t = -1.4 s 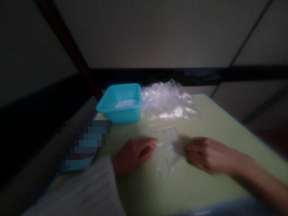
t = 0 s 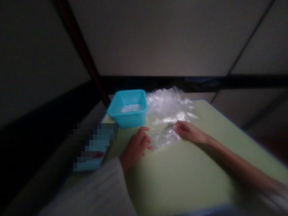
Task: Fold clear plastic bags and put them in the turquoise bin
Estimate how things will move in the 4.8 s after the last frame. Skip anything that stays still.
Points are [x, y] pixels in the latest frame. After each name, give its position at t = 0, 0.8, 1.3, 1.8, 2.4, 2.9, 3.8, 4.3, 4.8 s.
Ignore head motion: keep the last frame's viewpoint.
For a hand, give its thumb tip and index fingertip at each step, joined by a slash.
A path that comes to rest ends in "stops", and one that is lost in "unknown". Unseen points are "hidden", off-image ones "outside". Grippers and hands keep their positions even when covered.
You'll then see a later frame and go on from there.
clear plastic bag: [163, 138] [163, 140] [165, 147] [166, 149] [166, 145] [165, 145] [164, 146] [164, 145] [169, 147]
left hand: [148, 138]/[150, 132] [153, 151]/[152, 134] [151, 143]/[151, 138] [162, 136]/[166, 130] [159, 142]/[160, 134] [154, 141]/[156, 133] [149, 138]/[153, 131] [149, 137]/[153, 131] [170, 152]/[172, 136]
right hand: [174, 130]/[177, 132] [176, 133]/[173, 127] [176, 135]/[175, 131] [175, 134]/[174, 131] [178, 132]/[176, 126] [178, 133]/[175, 127] [177, 133]/[175, 128] [176, 132]/[173, 128] [166, 155]/[162, 134]

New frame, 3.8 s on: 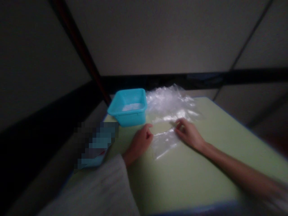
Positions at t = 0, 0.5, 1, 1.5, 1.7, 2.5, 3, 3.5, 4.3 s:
left hand: [150, 136]/[154, 129] [150, 135]/[154, 129] [170, 149]/[172, 134] [172, 155]/[164, 136] unknown
right hand: [178, 131]/[176, 126] [177, 130]/[174, 126] [166, 153]/[163, 132] [167, 152]/[163, 130] [169, 151]/[165, 130] [175, 130]/[169, 127] [176, 128]/[172, 128] [179, 128]/[176, 130] [177, 136]/[175, 137]

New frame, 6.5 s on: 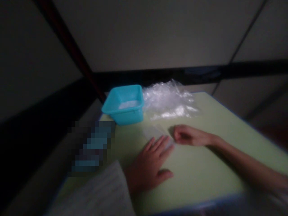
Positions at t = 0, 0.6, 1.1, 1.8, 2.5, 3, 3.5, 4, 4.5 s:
clear plastic bag: [158, 134] [159, 134] [159, 135] [163, 141] [163, 142] [165, 144] [165, 142] stops
left hand: [173, 177]/[175, 147] [173, 177]/[175, 149] [172, 176]/[175, 150] [159, 151]/[160, 135] [159, 153]/[159, 136] [157, 155]/[164, 141] [164, 162]/[165, 153] [162, 152]/[166, 152] [158, 148]/[159, 155]
right hand: [177, 143]/[180, 142] [176, 144]/[181, 143] [176, 143]/[180, 143] [178, 147]/[182, 149] [177, 150]/[183, 153] [178, 153]/[174, 150] [183, 152]/[180, 153] [178, 151]/[171, 149] [172, 142]/[173, 143]

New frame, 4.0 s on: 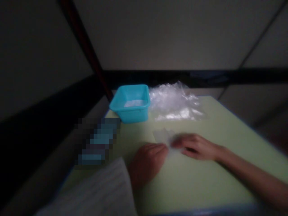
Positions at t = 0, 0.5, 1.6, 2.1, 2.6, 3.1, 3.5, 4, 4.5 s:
clear plastic bag: [168, 142] [168, 142] [162, 142] [164, 143] [166, 144] [165, 145] [164, 142] [165, 141] [165, 139]
left hand: [165, 153]/[169, 154] [161, 149]/[161, 156] [159, 141]/[155, 133] [155, 143]/[160, 138] [166, 162]/[167, 142] [166, 166]/[167, 143] [165, 171]/[170, 147] [159, 151]/[162, 140] [161, 155]/[165, 143]
right hand: [181, 154]/[174, 151] [176, 144]/[176, 145] unknown

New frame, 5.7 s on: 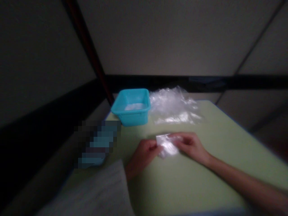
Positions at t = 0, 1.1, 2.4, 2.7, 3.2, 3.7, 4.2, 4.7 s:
clear plastic bag: [169, 145] [170, 144] [169, 142] [169, 142] [170, 141] [180, 129] [150, 109] [150, 112]
turquoise plastic bin: [132, 107] [132, 107] [132, 107] [133, 106] [131, 104] [137, 108] [151, 115] [151, 114]
left hand: [165, 148]/[165, 154] [164, 147]/[164, 153] [142, 126]/[140, 116] [138, 118]/[140, 108] [140, 120]/[142, 116] [142, 131]/[149, 129] [157, 145]/[161, 143] [157, 144]/[162, 142]
right hand: [172, 143]/[167, 139] [172, 146]/[168, 137] [171, 145]/[168, 136] [171, 144]/[168, 137] [172, 143]/[169, 136] [180, 129]/[178, 120] [154, 108]/[148, 104] [153, 112]/[148, 107]

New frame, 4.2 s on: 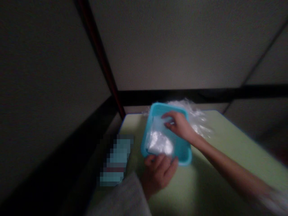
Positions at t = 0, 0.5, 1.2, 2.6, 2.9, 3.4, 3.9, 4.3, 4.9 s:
clear plastic bag: [163, 125] [161, 126] [162, 127] [163, 128] [162, 130] [162, 132] [161, 133] [160, 133] [159, 131]
turquoise plastic bin: [167, 134] [168, 134] [167, 135] [169, 135] [169, 136] [168, 136] [167, 137] [167, 136] [159, 132]
left hand: [174, 164]/[177, 161] [175, 164]/[179, 160] [175, 164]/[178, 159] [176, 164]/[180, 160] [176, 165]/[180, 160] [175, 163]/[179, 159] [175, 163]/[178, 160] [174, 162]/[177, 160] [167, 153]/[170, 151]
right hand: [166, 124]/[161, 120] [164, 126]/[160, 121] [164, 129]/[162, 123] [163, 130]/[165, 127] [163, 131]/[159, 127] [160, 138]/[156, 130] [158, 141]/[155, 133] [160, 140]/[158, 133] [174, 126]/[170, 123]

